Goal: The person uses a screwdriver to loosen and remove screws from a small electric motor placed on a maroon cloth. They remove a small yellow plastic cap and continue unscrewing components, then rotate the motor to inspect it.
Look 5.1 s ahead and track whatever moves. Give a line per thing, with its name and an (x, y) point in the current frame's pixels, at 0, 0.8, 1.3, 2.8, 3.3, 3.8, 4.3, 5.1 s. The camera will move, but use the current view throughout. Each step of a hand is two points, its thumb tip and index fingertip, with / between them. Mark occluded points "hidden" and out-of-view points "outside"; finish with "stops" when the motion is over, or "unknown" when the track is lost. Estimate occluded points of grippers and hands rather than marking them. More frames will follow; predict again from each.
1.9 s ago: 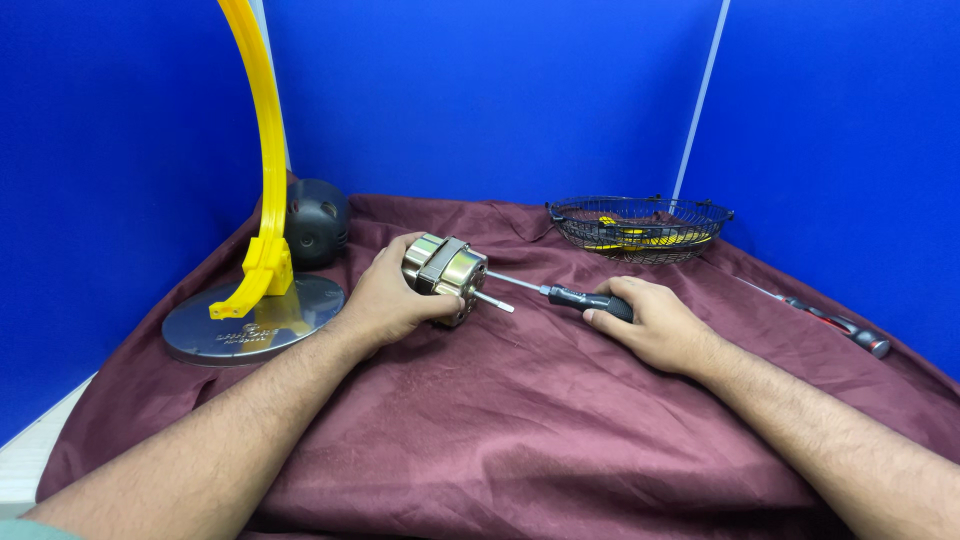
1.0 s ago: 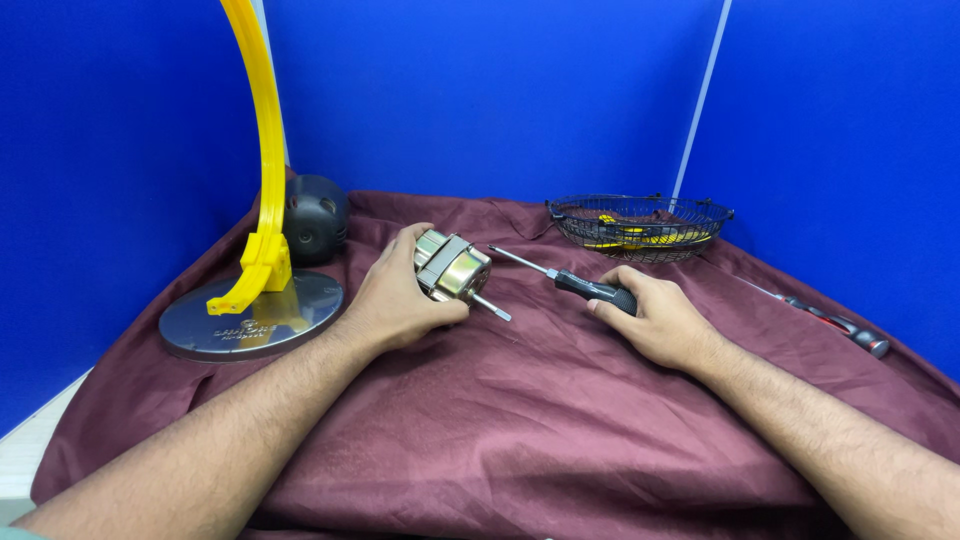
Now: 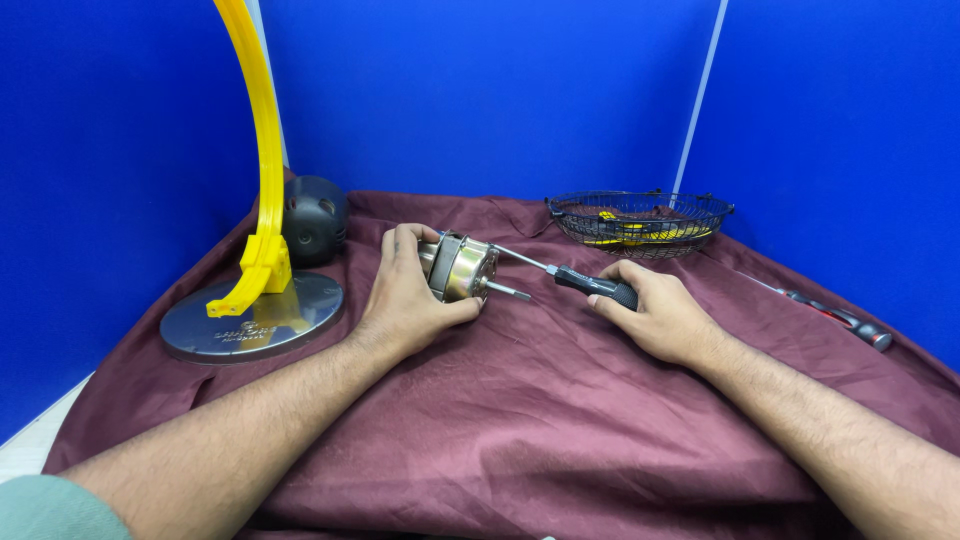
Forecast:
small metal electric motor: (458, 267) (433, 261) (439, 267) stops
black-handled screwdriver: (571, 278) (560, 263) (553, 278) (551, 270) (550, 278) (555, 271) (546, 277) (549, 275)
left hand: (478, 303)/(429, 233) (451, 295)/(410, 227) (457, 303)/(425, 233) (456, 300)/(420, 232) (456, 301)/(422, 235) (428, 236)/(430, 228) (407, 245)/(410, 243) (410, 248)/(412, 246)
right hand: (593, 305)/(602, 284) (591, 295)/(593, 262) (585, 308)/(582, 272) (581, 301)/(582, 260) (576, 302)/(595, 282) (580, 296)/(594, 275) (574, 308)/(591, 260) (589, 277)/(585, 280)

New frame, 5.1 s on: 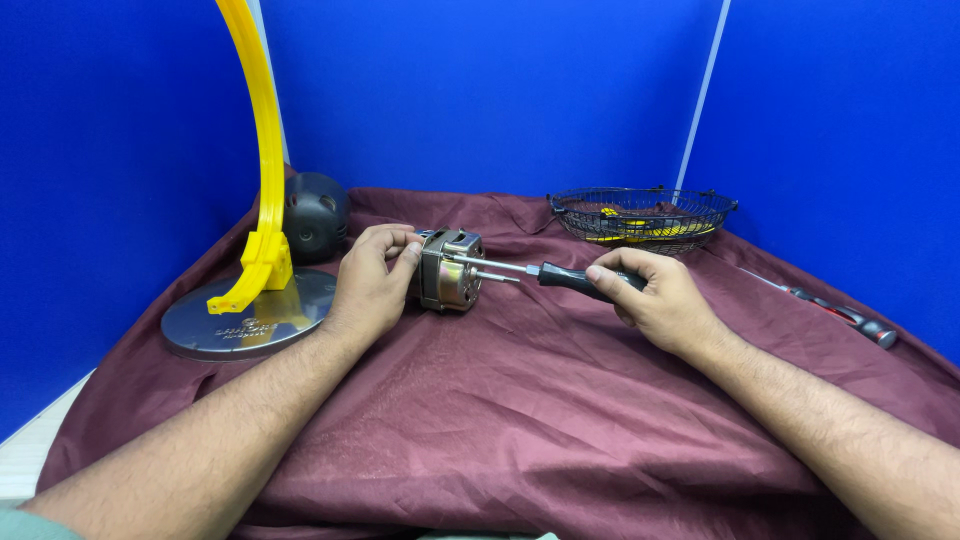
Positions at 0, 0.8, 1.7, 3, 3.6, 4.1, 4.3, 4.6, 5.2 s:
black-handled screwdriver: (554, 274) (554, 279) (555, 277) (575, 336) stops
tiny metal nut: hidden hidden hidden (637, 295) (638, 289) (605, 266) (621, 254) (623, 258) (526, 310)
left hand: (415, 247)/(417, 245) (415, 255)/(415, 247) (416, 255)/(417, 246) (418, 257)/(417, 246) (418, 258)/(417, 248) (418, 250)/(418, 240) (418, 248)/(409, 238) (427, 245)/(416, 236) (489, 308)/(479, 290)
right hand: (594, 276)/(590, 279) (586, 314)/(595, 266) (586, 300)/(593, 280) (647, 265)/(650, 261) (639, 286)/(643, 281) (607, 274)/(607, 262) (625, 258)/(626, 251) (626, 261)/(625, 256) (534, 314)/(530, 308)

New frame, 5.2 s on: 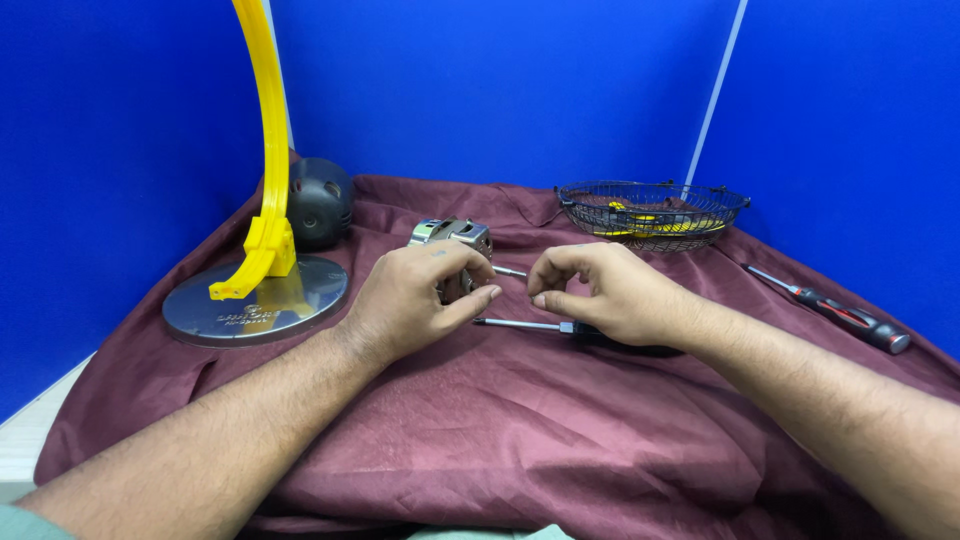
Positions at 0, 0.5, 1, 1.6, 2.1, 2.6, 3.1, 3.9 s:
tiny metal nut: (531, 299) (488, 267) (435, 232) (419, 234) (424, 238) stops
left hand: (493, 296)/(483, 277) (480, 283)/(484, 260) (434, 234)/(429, 213) (414, 239)/(415, 222) (416, 247)/(419, 228) (416, 246)/(418, 232) stops
right hand: (539, 302)/(535, 297) (493, 271)/(488, 267) (530, 271)/(522, 267) (597, 265)/(588, 260) (604, 268)/(596, 261) (554, 273)/(546, 257) (460, 250)/(453, 231) (452, 248)/(453, 233)

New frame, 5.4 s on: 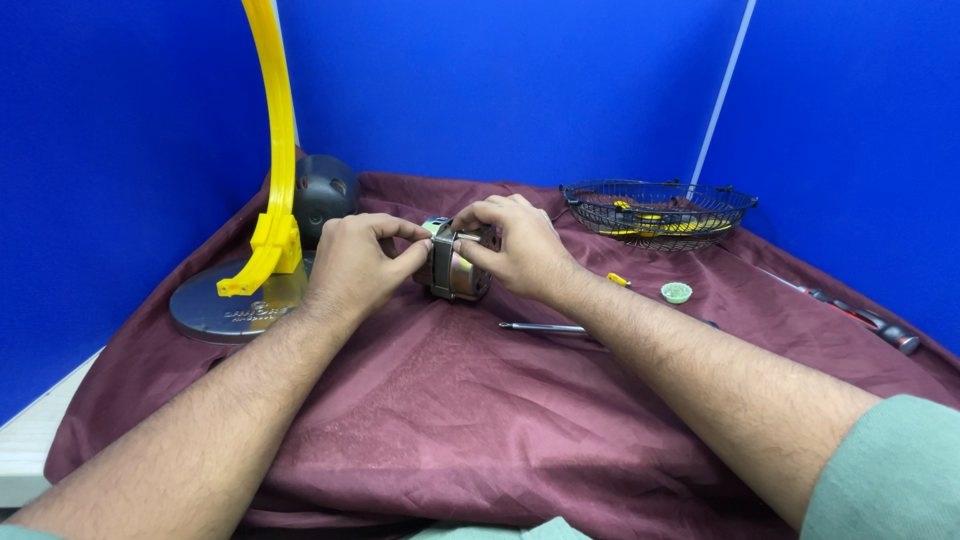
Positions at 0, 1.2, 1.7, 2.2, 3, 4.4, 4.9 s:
left hand: (426, 246)/(423, 233) (423, 237)/(416, 233) (429, 237)/(427, 222) (421, 246)/(423, 230) (423, 248)/(426, 231) (425, 245)/(421, 210) (428, 246)/(424, 210)

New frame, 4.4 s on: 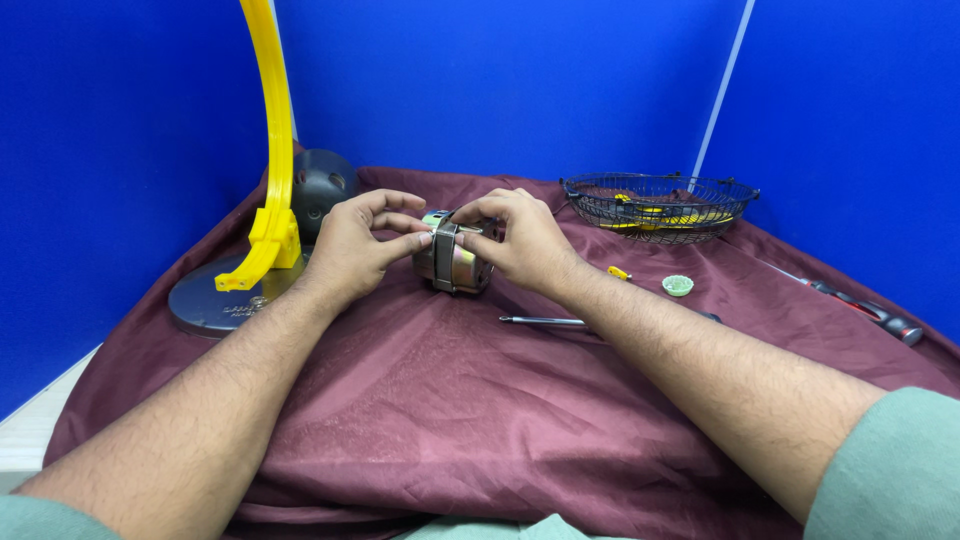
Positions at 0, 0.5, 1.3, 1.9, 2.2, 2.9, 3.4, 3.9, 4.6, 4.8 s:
black-handled screwdriver: (583, 322) (583, 322) (610, 308) (573, 260) (574, 258) (567, 262) (567, 258) stops
right hand: (461, 241)/(456, 223) (468, 234)/(462, 210) (619, 322)/(612, 309) (583, 281)/(582, 258) (583, 281)/(583, 254) (575, 283)/(575, 257) (572, 277)/(579, 250) stops

